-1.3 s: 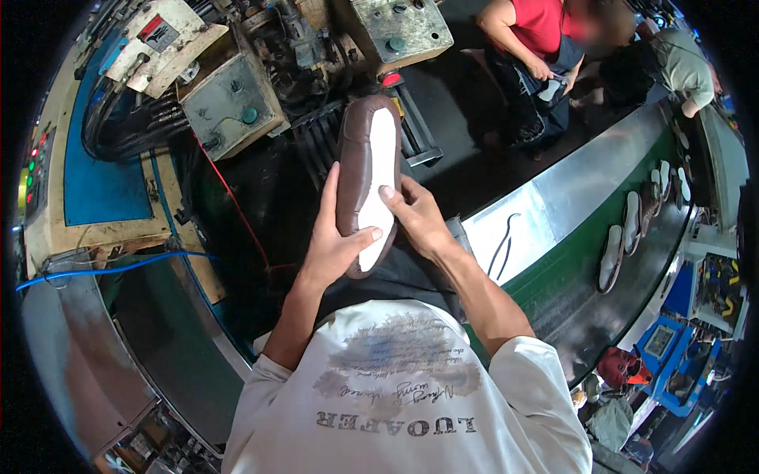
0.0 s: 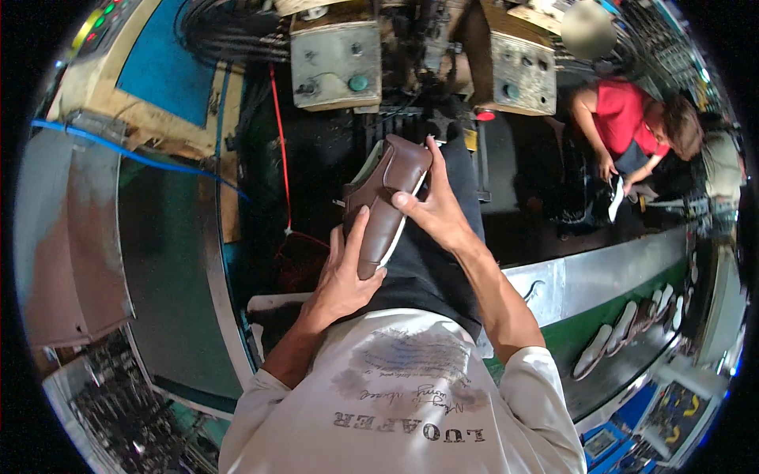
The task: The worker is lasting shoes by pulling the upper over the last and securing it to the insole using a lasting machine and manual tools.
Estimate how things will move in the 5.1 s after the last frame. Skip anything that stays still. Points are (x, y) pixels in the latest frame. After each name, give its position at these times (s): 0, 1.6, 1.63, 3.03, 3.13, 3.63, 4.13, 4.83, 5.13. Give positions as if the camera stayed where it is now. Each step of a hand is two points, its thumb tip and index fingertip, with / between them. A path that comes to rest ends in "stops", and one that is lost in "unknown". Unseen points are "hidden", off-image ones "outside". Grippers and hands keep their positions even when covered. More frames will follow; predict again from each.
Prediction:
brown leather shoe with white insole: (384, 201) outside outside (390, 177) (389, 213) (391, 221) (410, 238) (424, 245) (425, 248)
metal lasting pliers: (530, 290) (530, 290) (530, 290) (530, 290) (530, 290) (520, 296) (524, 296) (459, 252) (457, 259)
right hand: (390, 196)/(427, 141) (428, 198)/(419, 191) (429, 198)/(421, 191) (444, 239)/(454, 180) (433, 251)/(429, 202) (502, 299)/(526, 301) (520, 301)/(511, 296) (454, 271)/(455, 274) (461, 280)/(466, 286)

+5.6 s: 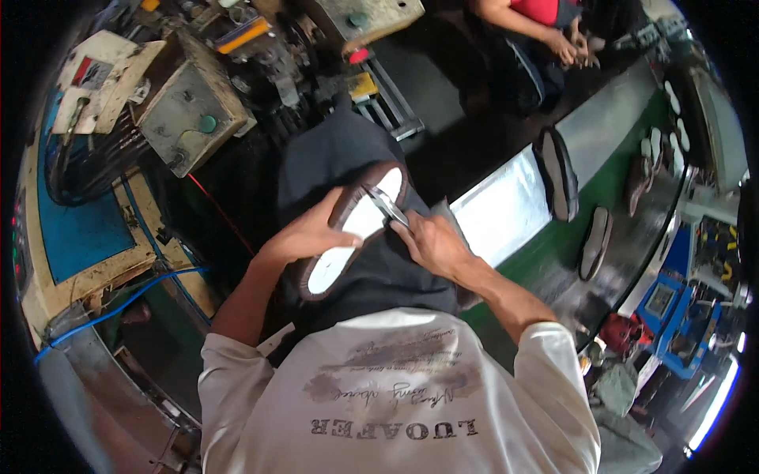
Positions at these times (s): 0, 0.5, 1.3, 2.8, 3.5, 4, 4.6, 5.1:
brown leather shoe with white insole: (353, 229) (246, 261) hidden hidden hidden hidden hidden hidden
metal lasting pliers: (389, 207) (446, 192) (473, 210) hidden (494, 234) hidden hidden hidden
black leather shoe with white insole: (556, 173) (556, 173) (556, 173) (500, 197) (432, 234) (437, 239) (519, 266) (510, 282)
left hand: (361, 240)/(354, 197) (229, 274)/(220, 254) (192, 311)/(188, 305) (498, 155)/(489, 131) (452, 201)/(446, 182) (433, 245)/(445, 197) (523, 270)/(536, 244) (504, 289)/(527, 268)
right hand: (395, 229)/(411, 230) (443, 190)/(436, 206) (474, 232)/(483, 221) (524, 201)/(498, 177) (439, 236)/(432, 202) (457, 236)/(491, 212) (510, 312)/(509, 308) (498, 347)/(503, 361)

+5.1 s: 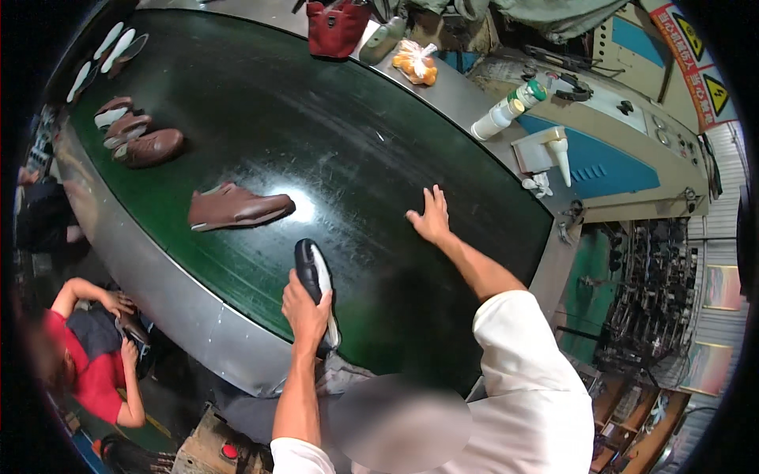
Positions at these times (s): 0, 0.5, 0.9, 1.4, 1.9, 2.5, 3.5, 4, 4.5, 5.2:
black leather shoe with white insole: (317, 292) (319, 293) (313, 318) (272, 378) (260, 397) (256, 411) (282, 394) (303, 359) (292, 370) (272, 373)
white glue bottle: (495, 121) (489, 118) (339, 210) (199, 357) (173, 402) (181, 435) (239, 386) (278, 340) (243, 375) (288, 346)
left hand: (328, 292)/(292, 271) (330, 296)/(293, 275) (304, 308)/(294, 292) (258, 375)/(238, 344) (246, 395)/(223, 363) (241, 412)/(216, 376) (271, 392)/(246, 355) (298, 354)/(273, 315) (292, 362)/(264, 331) (263, 379)/(244, 338)
right hand: (413, 213)/(431, 190) (482, 118)/(495, 114) (354, 217)/(348, 180) (243, 305)/(202, 317) (210, 339)/(179, 355) (211, 360)/(179, 390) (287, 322)/(229, 333) (324, 291)/(268, 303) (305, 331)/(257, 331) (326, 320)/(296, 283)

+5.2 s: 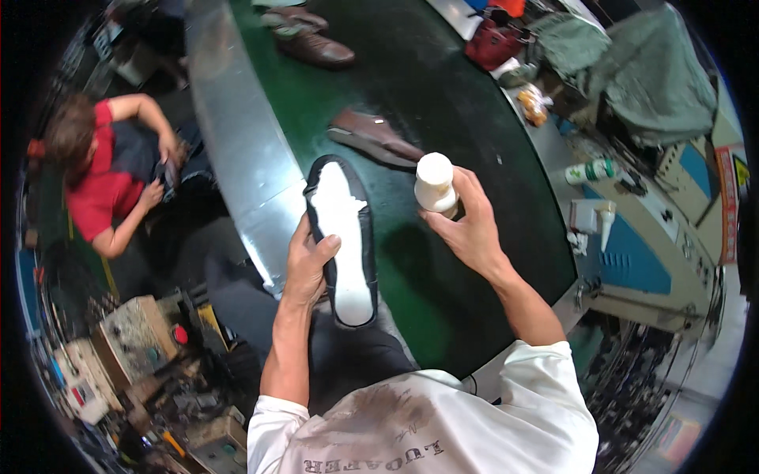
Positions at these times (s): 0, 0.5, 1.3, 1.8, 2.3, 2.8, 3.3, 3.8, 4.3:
black leather shoe with white insole: (343, 241) (346, 239) (329, 238) (259, 306) (254, 341) (254, 371) (270, 368) (280, 367) (281, 369)
white glue bottle: (435, 186) (565, 198) (577, 201) stops
left hand: (337, 237)/(328, 204) (340, 234)/(333, 213) (323, 235)/(312, 210) (228, 310)/(237, 313) (255, 358)/(237, 327) (263, 376)/(239, 350) (277, 377)/(245, 355) (286, 378)/(259, 354) (292, 378)/(261, 356)
right hand: (428, 215)/(435, 168) (558, 194)/(571, 198) (350, 277)/(348, 232) (282, 339)/(271, 284) (279, 368)/(259, 313) (259, 369)/(229, 345) (256, 379)/(237, 371) (267, 387)/(249, 372) (268, 372)/(245, 355)

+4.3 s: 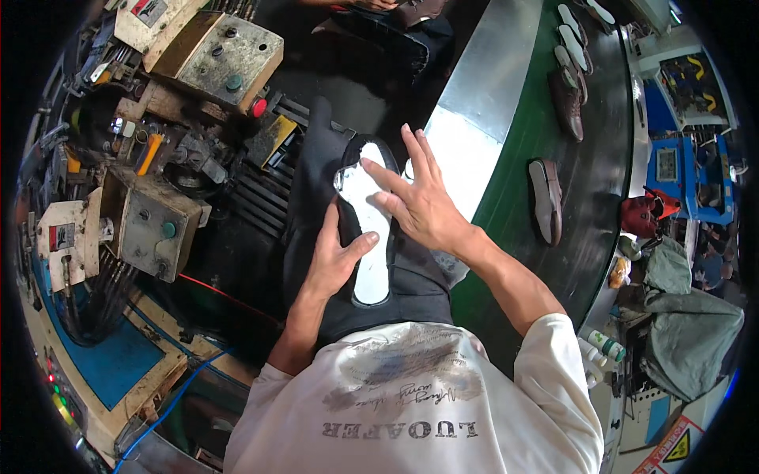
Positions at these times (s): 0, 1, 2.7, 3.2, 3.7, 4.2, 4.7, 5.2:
black leather shoe with white insole: (368, 220) (362, 226) (348, 235) stops
left hand: (375, 236)/(356, 192) (367, 241)/(347, 195) (300, 195)/(334, 186) (313, 210)/(335, 195) (345, 238)/(338, 196) (340, 248)/(339, 195) (335, 249)/(334, 194) (335, 252)/(335, 197)
right hand: (373, 207)/(365, 174) (397, 227)/(362, 185) (338, 179)/(352, 121) (341, 171)/(361, 119) (352, 245)/(337, 212) (366, 243)/(354, 212) (352, 261)/(337, 231) (340, 238)/(328, 204)

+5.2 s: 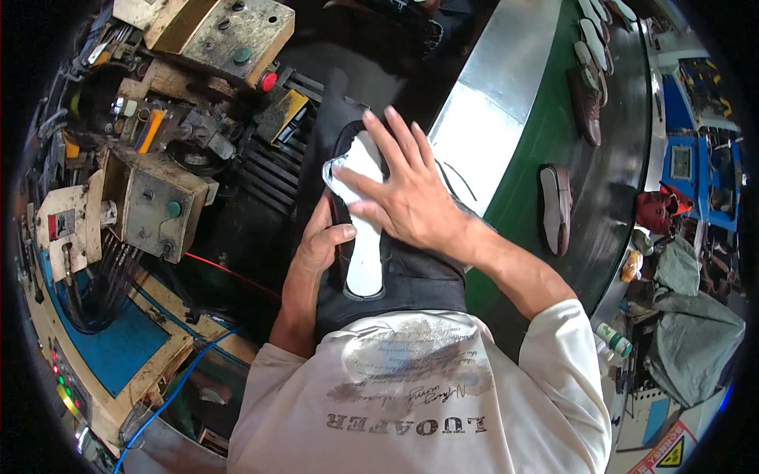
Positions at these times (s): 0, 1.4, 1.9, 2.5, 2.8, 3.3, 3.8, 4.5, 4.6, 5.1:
black leather shoe with white insole: (359, 211) (238, 286) (241, 305) (253, 294) (259, 301) (255, 360) (343, 443) (409, 415) (409, 415) hidden
left hand: (350, 231)/(350, 173) (230, 287)/(223, 271) (233, 309)/(227, 288) (248, 296)/(230, 281) (251, 305)/(238, 290) (254, 356)/(243, 363) (335, 442)/(335, 448) (411, 419)/(404, 426) (371, 441)/(367, 448) (281, 202)/(282, 178)
right hand: (356, 217)/(344, 180) (290, 312)/(265, 304) (259, 308)/(227, 295) (267, 255)/(232, 274) (276, 265)/(234, 293) (289, 243)/(242, 263) (287, 273)/(252, 296) (279, 263)/(231, 273) (291, 220)/(247, 207) (593, 243)/(610, 241)

